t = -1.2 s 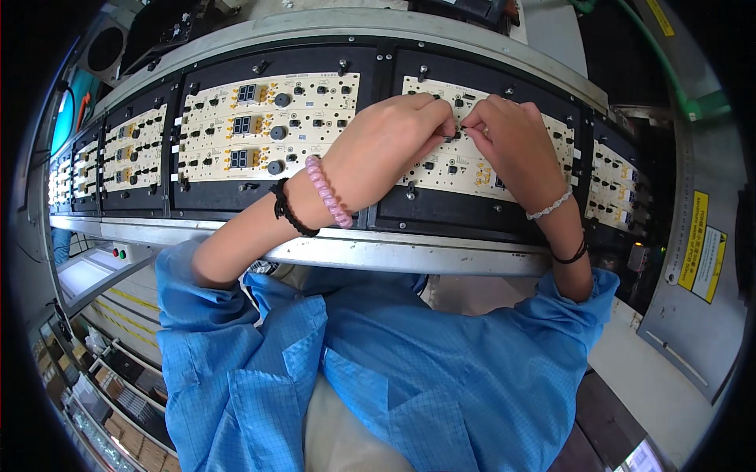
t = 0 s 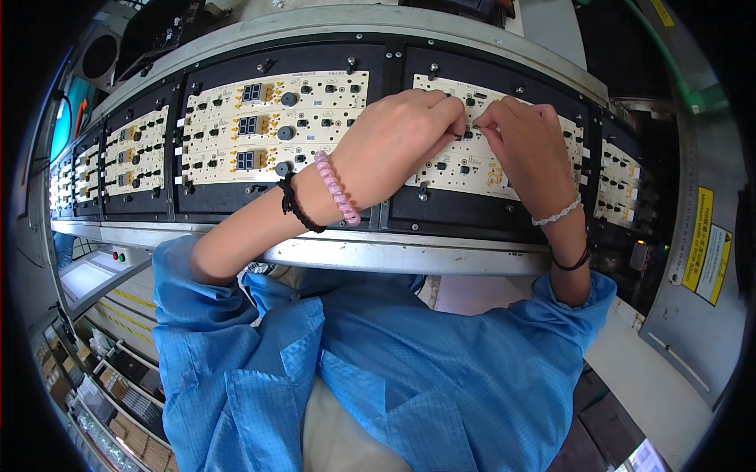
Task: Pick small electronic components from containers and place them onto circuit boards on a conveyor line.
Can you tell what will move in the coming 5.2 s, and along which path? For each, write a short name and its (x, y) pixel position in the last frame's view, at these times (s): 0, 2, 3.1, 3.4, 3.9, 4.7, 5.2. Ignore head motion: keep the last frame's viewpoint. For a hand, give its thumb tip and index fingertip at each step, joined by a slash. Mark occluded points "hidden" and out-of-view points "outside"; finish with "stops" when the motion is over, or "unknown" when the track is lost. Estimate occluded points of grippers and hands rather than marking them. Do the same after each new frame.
white plastic connector: hidden hidden hidden outside (417, 52) (423, 69) (387, 102)
left hand: (452, 136)/(451, 128) (153, 67)/(152, 68) (151, 29)/(148, 35) (124, 35)/(130, 30) (146, 59)/(166, 53) (177, 79)/(209, 56) (169, 87)/(204, 59)
right hand: (488, 129)/(487, 123) outside outside outside (438, 28)/(408, 45) (447, 58)/(433, 66) (410, 114)/(415, 99)

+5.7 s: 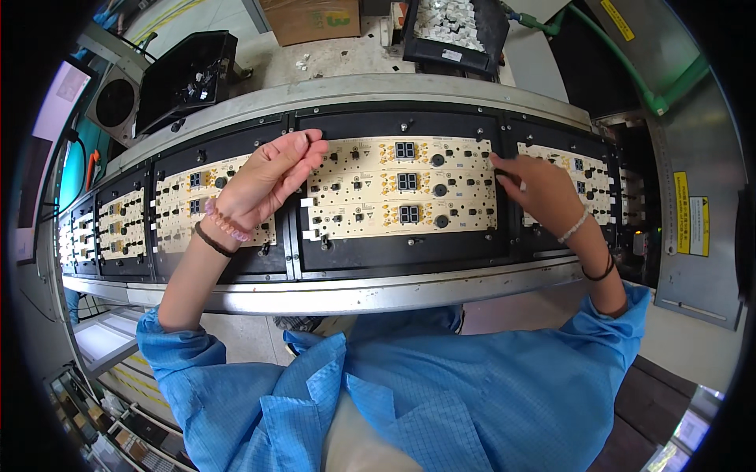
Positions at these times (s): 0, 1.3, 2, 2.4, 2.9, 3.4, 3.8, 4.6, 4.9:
white plastic connector: hidden (532, 122) (535, 153) (529, 158) (500, 197) stops
white plastic connector: hidden hidden hidden hidden hidden hidden hidden (544, 148) (512, 136)
small black component: (308, 138) (363, 142) (355, 153) (355, 153) (355, 153) (355, 153) (355, 153) hidden hidden
left hand: (294, 140)/(321, 132) (354, 142)/(353, 137) (327, 144)/(344, 119) (320, 161)/(324, 145) (318, 168)/(319, 156) (329, 161)/(337, 148) (326, 161)/(336, 149) (363, 173)/(365, 166) (356, 174)/(359, 167)
right hand: (505, 176)/(494, 154) (530, 107)/(501, 97) (538, 124)/(528, 150) (538, 150)/(522, 150) (507, 198)/(510, 187) (505, 197)/(510, 186) (506, 196)/(510, 186) (551, 146)/(537, 126) (522, 128)/(504, 120)

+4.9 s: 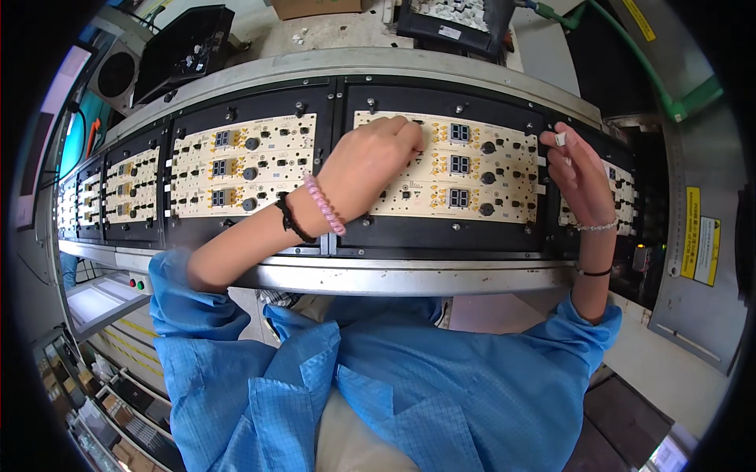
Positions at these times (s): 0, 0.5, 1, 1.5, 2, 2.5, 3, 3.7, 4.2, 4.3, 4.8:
white plastic connector: (560, 139) (545, 136) (552, 182) (542, 220) (539, 217) (542, 220) (547, 225) (547, 225) (547, 225) (547, 225) hidden
white plastic connector: hidden hidden hidden hidden hidden hidden hidden (457, 206) (431, 160) (425, 151) (394, 102)
left hand: (406, 153)/(410, 145) (215, 49)/(214, 44) (191, 56)/(187, 62) (171, 63)/(167, 62) (282, 77)/(279, 69) (263, 142)/(263, 133) (160, 100)/(161, 86) (164, 87)/(165, 84) (152, 74)/(153, 77) (152, 72)/(153, 74) (124, 75)/(138, 57)
right hand: (569, 133)/(552, 121) (551, 131)/(542, 131) (553, 191)/(561, 179) (548, 227)/(552, 218) (547, 223)/(552, 216) (499, 171)/(497, 161) (413, 165)/(417, 156) (464, 197)/(458, 183) (443, 192)/(437, 173) (441, 191)/(436, 173) (403, 94)/(388, 87)

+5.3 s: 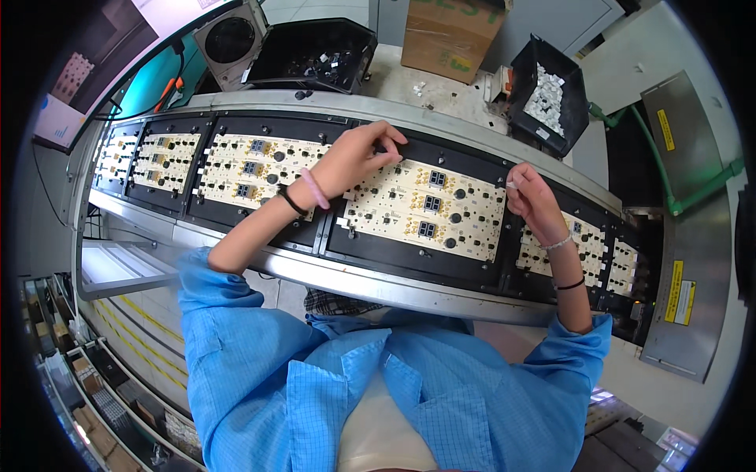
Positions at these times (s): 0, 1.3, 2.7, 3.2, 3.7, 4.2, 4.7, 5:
white plastic connector: (512, 185) (513, 182) (483, 174) (500, 204) (506, 210) (508, 207) (508, 209) (515, 213)
right hand: (517, 174)/(505, 174) (512, 187)/(505, 178) (497, 186)/(488, 170) (514, 211)/(517, 202) (516, 215)/(519, 208) (517, 214)/(521, 207) (515, 217)/(523, 211) (531, 129)/(530, 126)

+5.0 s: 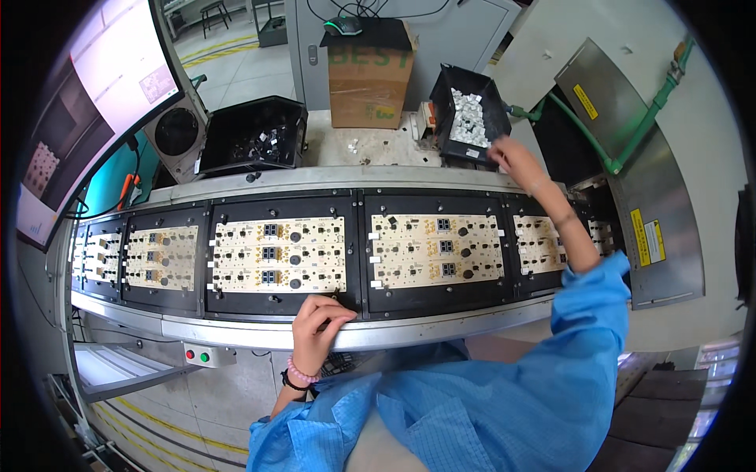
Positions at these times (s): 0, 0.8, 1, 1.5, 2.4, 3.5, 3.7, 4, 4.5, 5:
white plastic connector: hidden (480, 157) (499, 189) (509, 225) (505, 252) stops
white plastic connector: hidden hidden hidden hidden hidden hidden hidden (464, 161) (509, 228) (515, 274)
small black component: (392, 219) (412, 230) (414, 229) hidden hidden hidden hidden hidden hidden hidden
left hand: (347, 318)/(348, 313) (407, 241)/(410, 234) (407, 241)/(407, 236) (401, 239)/(407, 233) (378, 238)/(376, 229) (314, 316)/(316, 306) (352, 316)/(356, 306) (415, 275)/(420, 265) (412, 267)/(417, 259) (406, 266)/(408, 257)
right hand: (493, 159)/(491, 156) (483, 155)/(474, 150) (500, 191)/(493, 183) (511, 231)/(508, 221) (509, 256)/(511, 249) (451, 140)/(454, 132) (451, 128)/(456, 123) (467, 153)/(469, 153) (513, 228)/(506, 219) (519, 280)/(517, 261)

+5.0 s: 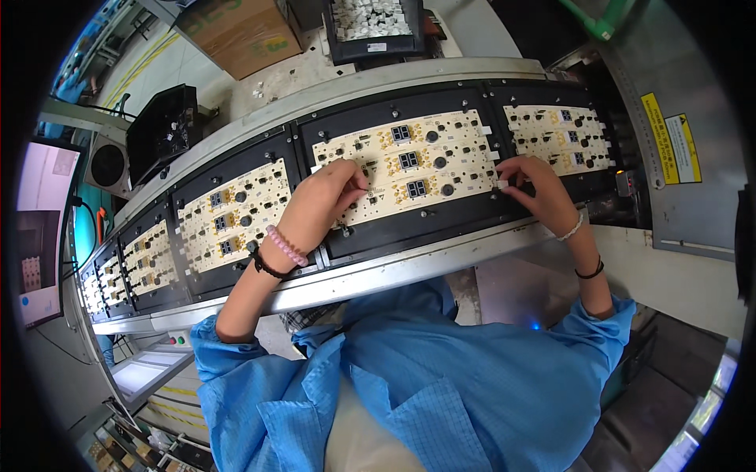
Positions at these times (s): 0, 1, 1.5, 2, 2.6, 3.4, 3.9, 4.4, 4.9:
bunch of white connectors: hidden hidden hidden hidden hidden hidden hidden (392, 5) (335, 41)
left hand: (361, 196)/(359, 185) (377, 191)/(379, 181) (370, 198)/(374, 188) (307, 232)/(314, 218) (209, 279)/(213, 272) (168, 158)/(168, 160) (215, 112)/(210, 112) (151, 156)/(152, 154) (126, 168)/(136, 150)
right hand: (511, 190)/(503, 168) (520, 187)/(509, 159) (512, 176)/(498, 156) (431, 198)/(422, 170) (422, 131)/(430, 132) (355, 23)/(359, 11) (397, 29)/(408, 26) outside (339, 29)/(322, 31)

